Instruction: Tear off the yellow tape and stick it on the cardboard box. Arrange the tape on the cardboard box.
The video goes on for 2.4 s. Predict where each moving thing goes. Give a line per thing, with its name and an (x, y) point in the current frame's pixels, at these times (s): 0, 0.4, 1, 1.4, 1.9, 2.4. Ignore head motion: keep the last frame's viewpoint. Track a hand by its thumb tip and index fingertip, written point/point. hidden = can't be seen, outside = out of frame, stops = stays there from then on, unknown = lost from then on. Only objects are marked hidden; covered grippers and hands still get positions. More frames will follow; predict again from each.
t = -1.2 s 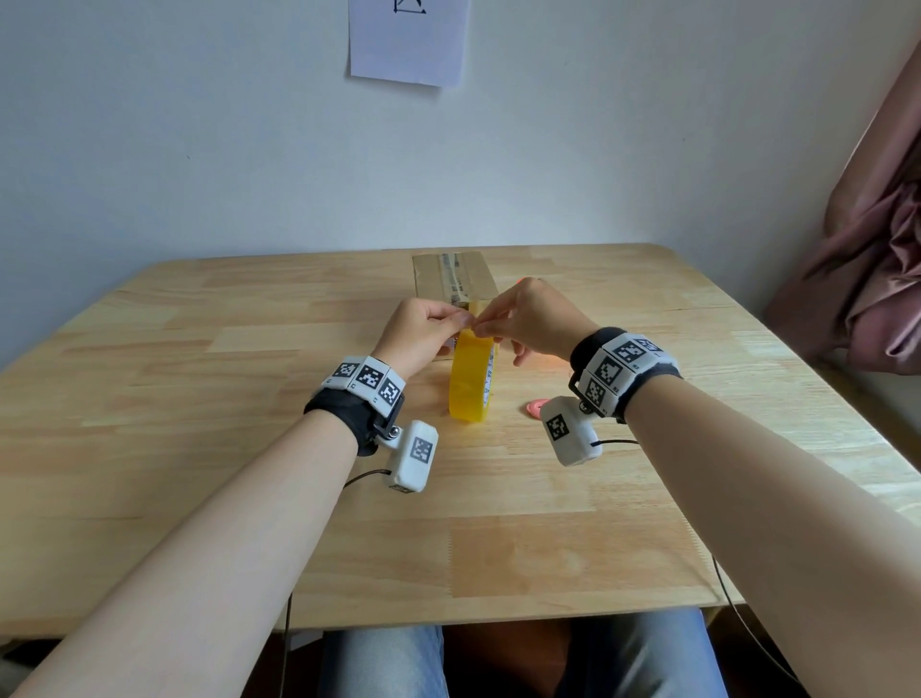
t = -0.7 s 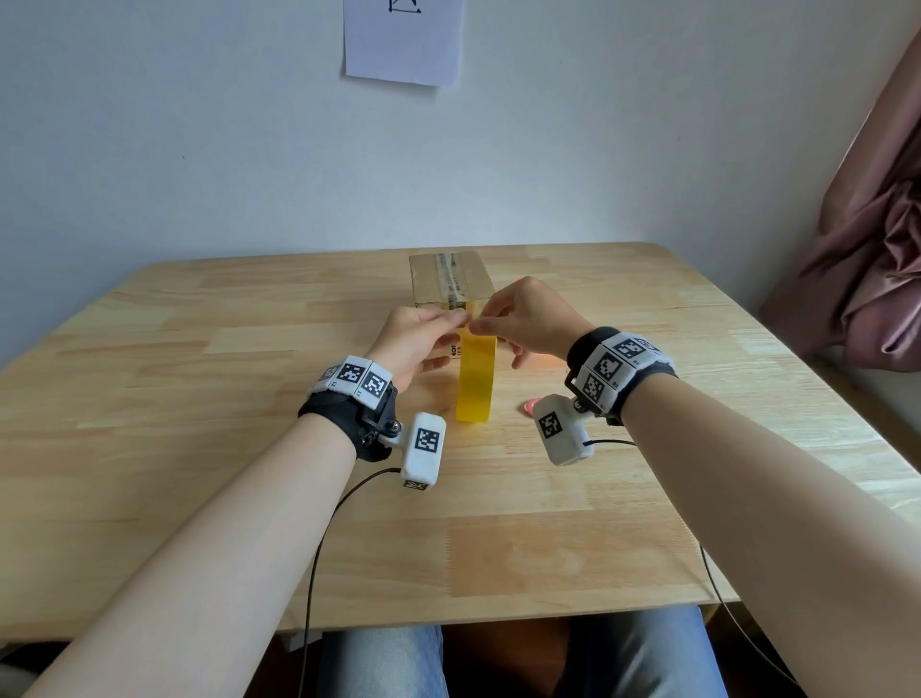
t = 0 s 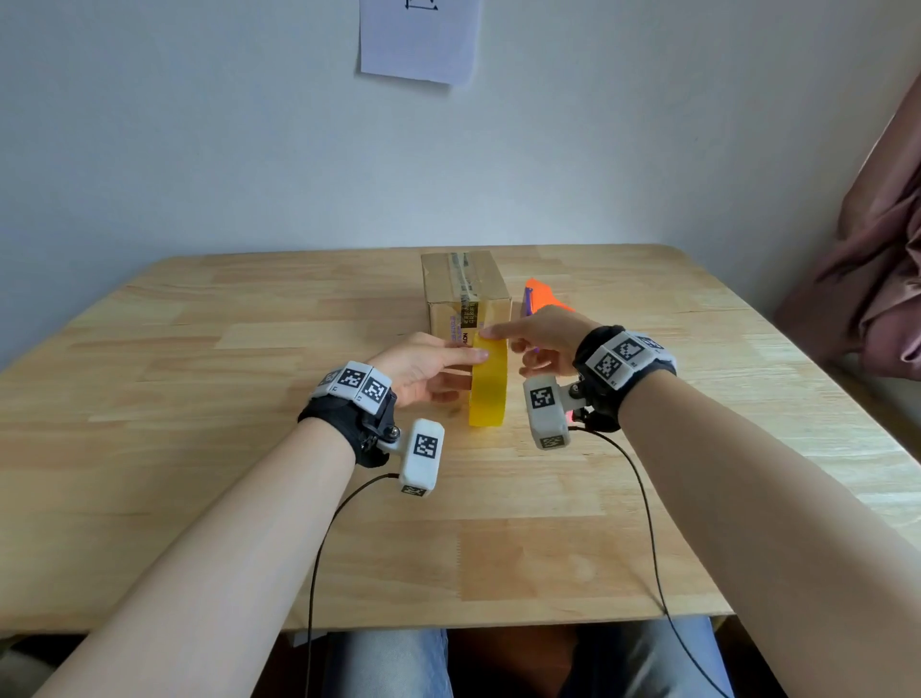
yellow tape roll: (488, 380) (521, 343) (628, 363) (647, 343) stops
small pink cutter: (549, 411) (549, 411) (549, 411) (559, 411) (549, 386) (548, 381)
left hand: (488, 359)/(481, 358) (513, 347)/(506, 329) (460, 292)/(430, 285) (451, 303)/(462, 286) (440, 304)/(451, 288) (442, 305)/(455, 296)
right hand: (478, 336)/(507, 345) (516, 315)/(527, 321) (590, 364)/(615, 336) (543, 400)/(555, 396) (538, 366)/(552, 373) (500, 301)/(507, 318)

